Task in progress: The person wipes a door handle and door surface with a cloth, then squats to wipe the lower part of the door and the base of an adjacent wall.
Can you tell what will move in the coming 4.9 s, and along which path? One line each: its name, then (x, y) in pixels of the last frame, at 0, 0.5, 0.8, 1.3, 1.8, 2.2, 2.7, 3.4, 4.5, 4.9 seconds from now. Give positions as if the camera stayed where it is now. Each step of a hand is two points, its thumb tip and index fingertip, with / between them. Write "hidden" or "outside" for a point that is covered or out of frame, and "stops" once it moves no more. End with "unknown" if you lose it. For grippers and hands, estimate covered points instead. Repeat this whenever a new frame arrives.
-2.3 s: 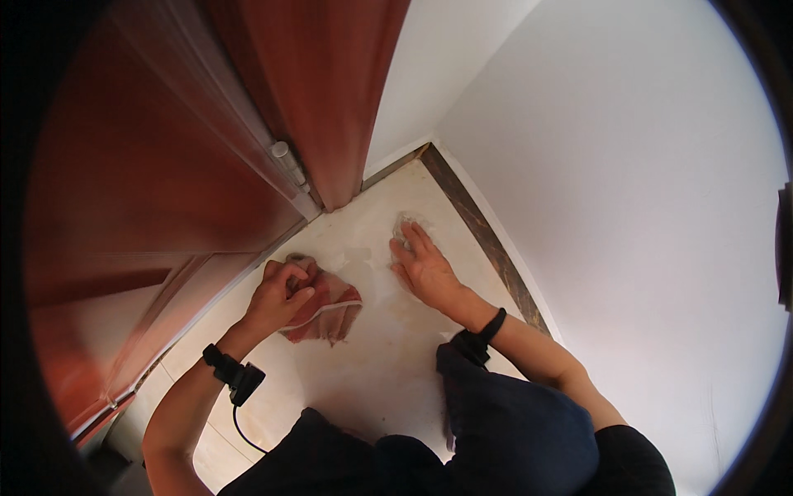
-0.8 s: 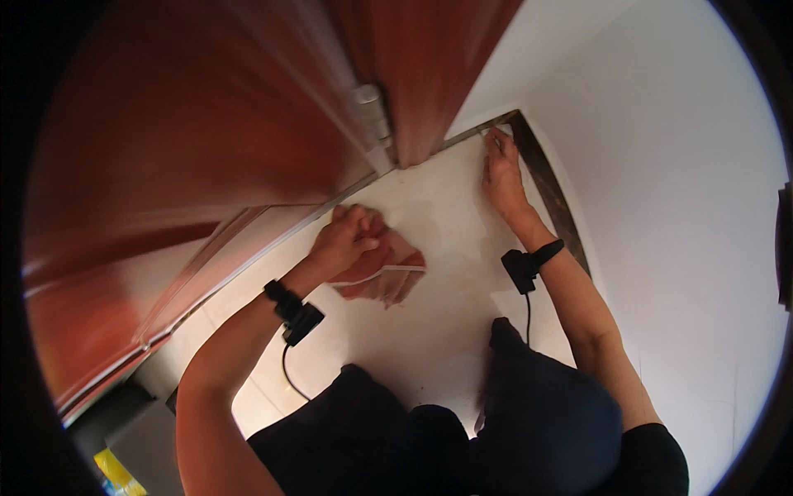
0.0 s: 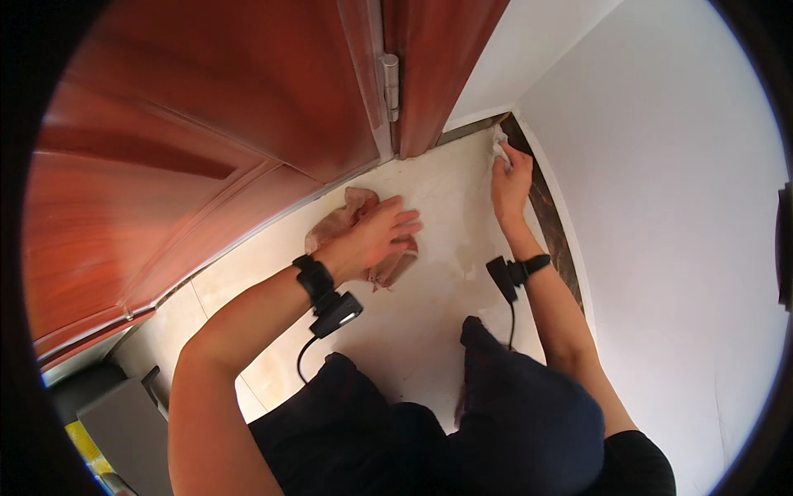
red and beige cloth: (367, 236) (318, 274) (322, 280) stops
dirty white wipe: (498, 146) (349, 220) (416, 159) (403, 171) (463, 162) (460, 145) (463, 137) (388, 211) (510, 282) (484, 179)
left hand: (399, 194)/(406, 201) (303, 238)/(311, 239) (311, 238)/(318, 239) (349, 200)/(353, 204) (368, 215)/(360, 216) (395, 211)/(384, 204) (392, 217)/(381, 210) (383, 213)/(380, 211) (384, 216)/(381, 214) (341, 223)/(338, 218)
right hand: (499, 158)/(503, 145) (363, 226)/(353, 216) (423, 182)/(414, 159) (430, 183)/(414, 167) (473, 180)/(462, 161) (456, 162)/(450, 147) (464, 149)/(467, 138) (409, 220)/(399, 212) (533, 294)/(529, 274) (486, 207)/(484, 186)

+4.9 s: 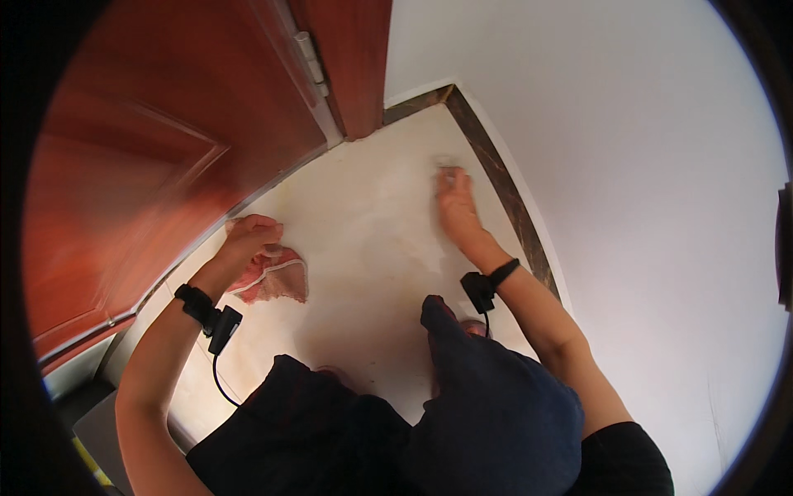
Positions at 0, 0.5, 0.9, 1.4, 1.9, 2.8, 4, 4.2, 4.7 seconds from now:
red and beige cloth: (271, 270) (271, 270) (277, 260) (264, 314) stops
dirty white wipe: (446, 169) (396, 152) (322, 155) (359, 140) (338, 185) (359, 142) (317, 157) (337, 143) (284, 202)
left hand: (277, 232)/(277, 226) (259, 255)/(258, 250) (266, 250)/(258, 258) (259, 312)/(253, 298) (270, 290)/(242, 267) (264, 290)/(248, 284) (265, 289)/(246, 277) (265, 285)/(246, 273) (264, 286)/(247, 283)
right hand: (451, 201)/(446, 176) (405, 182)/(393, 161) (335, 191)/(315, 171) (381, 166)/(362, 146) (357, 201)/(336, 188) (390, 165)/(375, 145) (340, 180)/(331, 168) (352, 157)/(348, 140) (318, 202)/(300, 188)

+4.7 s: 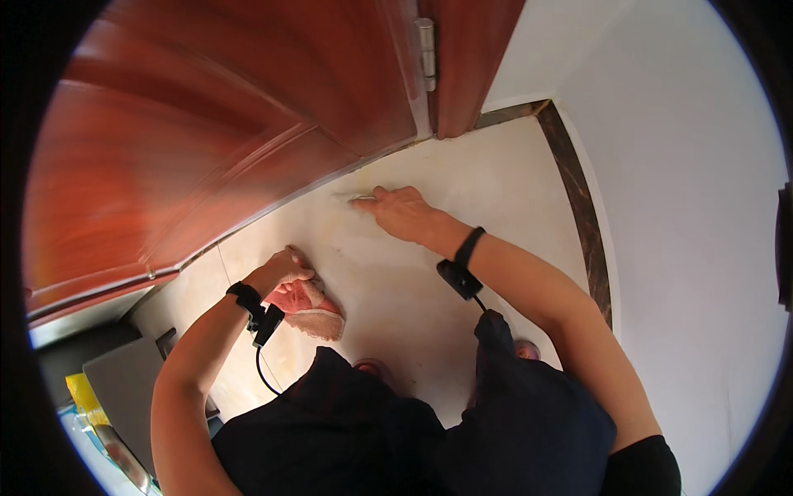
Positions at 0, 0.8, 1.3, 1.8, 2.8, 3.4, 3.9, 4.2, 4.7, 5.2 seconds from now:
dirty white wipe: (356, 197) (399, 183) (425, 163) (481, 162) (523, 127) (531, 197) (550, 159) (494, 179) (549, 175) (541, 148)
right hand: (389, 204)/(373, 187) (410, 220)/(399, 214) (444, 185)/(436, 173) (490, 182)/(486, 168) (524, 161)/(525, 144) (547, 244)/(541, 215) (527, 200)/(543, 171) (484, 236)/(487, 200) (548, 217)/(552, 193) (504, 188)/(517, 153)

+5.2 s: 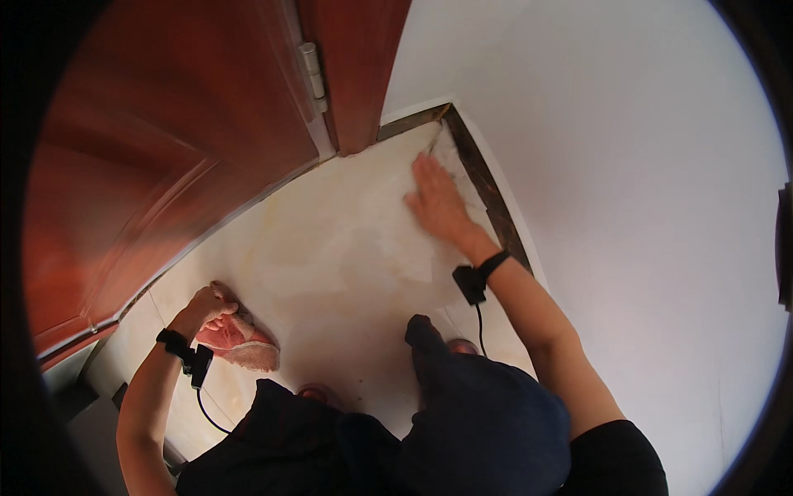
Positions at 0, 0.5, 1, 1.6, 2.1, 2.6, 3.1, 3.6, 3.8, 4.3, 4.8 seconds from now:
red and beige cloth: (238, 334) (240, 330) (241, 323) (229, 310) (285, 273) (422, 216) (448, 133) (464, 155) (463, 160) (495, 198) (412, 200)
dirty white wipe: (442, 155) (334, 240) (309, 334) (286, 347) (338, 347) stops
left hand: (236, 309)/(226, 303) (236, 306)/(227, 300) (240, 311)/(221, 279) (219, 289)/(220, 275) (267, 261)/(266, 227) (398, 209)/(383, 178) (447, 124)/(433, 104) (454, 154)/(469, 133) (449, 138)/(452, 116) (481, 210)/(498, 181) (414, 191)/(418, 173)
right hand: (410, 199)/(420, 163) (329, 286)/(308, 260) (334, 326)/(324, 323) (311, 349)/(302, 343) (308, 265)/(302, 243) (463, 184)/(423, 189) (437, 226)/(433, 222) (435, 229)/(432, 224) (436, 229)/(433, 224) (430, 241)/(435, 229) (433, 231)/(441, 207)

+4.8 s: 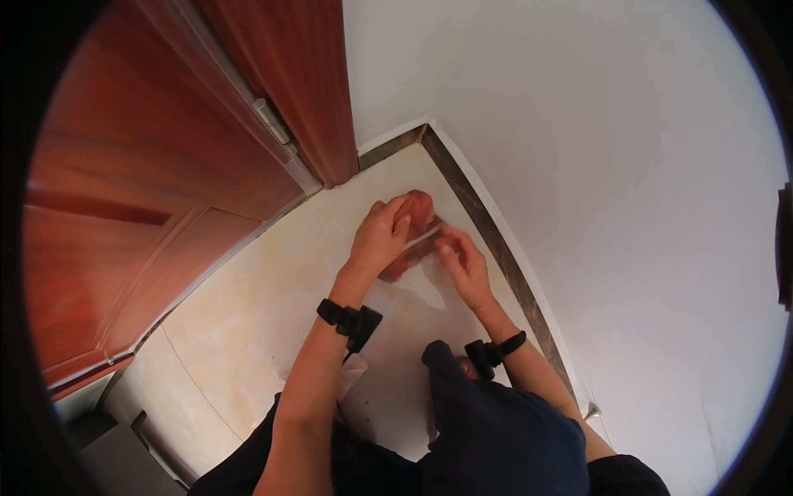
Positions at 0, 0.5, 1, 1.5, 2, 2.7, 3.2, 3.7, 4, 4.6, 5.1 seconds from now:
red and beige cloth: (413, 232) (419, 150) (375, 236) (388, 190) (370, 214) (428, 245) (452, 157) (463, 106) (458, 122) (467, 164) (480, 175)
left hand: (414, 223)/(416, 204) (344, 238)/(351, 239) (340, 242)/(347, 243) (340, 239)/(348, 240) (342, 235)/(349, 238) (400, 234)/(398, 212) (449, 162)/(438, 120) (452, 117)/(459, 78) (441, 136)/(453, 99) (452, 173)/(473, 144) (464, 186)/(486, 153)
right hand: (436, 262)/(443, 236) (423, 140)/(447, 132) (371, 199)/(382, 184) (400, 149)/(417, 142) (370, 195)/(376, 177) (453, 204)/(448, 210) (447, 255)/(440, 249) (438, 277)/(440, 273) (434, 275)/(433, 272) stops

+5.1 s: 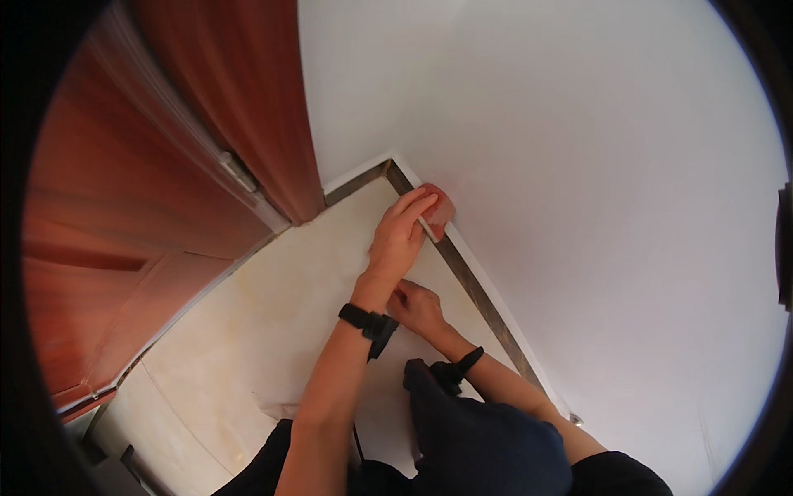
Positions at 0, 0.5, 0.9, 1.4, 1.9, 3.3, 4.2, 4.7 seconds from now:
red and beige cloth: (432, 213) (473, 236) (483, 238) (480, 239) (411, 237) (515, 423) (330, 329) (365, 232)
left hand: (418, 223)/(438, 194) (445, 249)/(474, 227) (461, 251)/(479, 225) (467, 256)/(487, 226) (399, 238)/(407, 212) (302, 318)/(307, 318) (243, 312)/(253, 314) (383, 271)/(385, 233)
right hand: (390, 297)/(392, 290) (388, 299)/(392, 293) (387, 291)/(391, 291) (387, 294)/(390, 294) (387, 299)/(385, 284) (522, 412)/(519, 415) (335, 321)/(324, 317) (417, 234)/(409, 225)

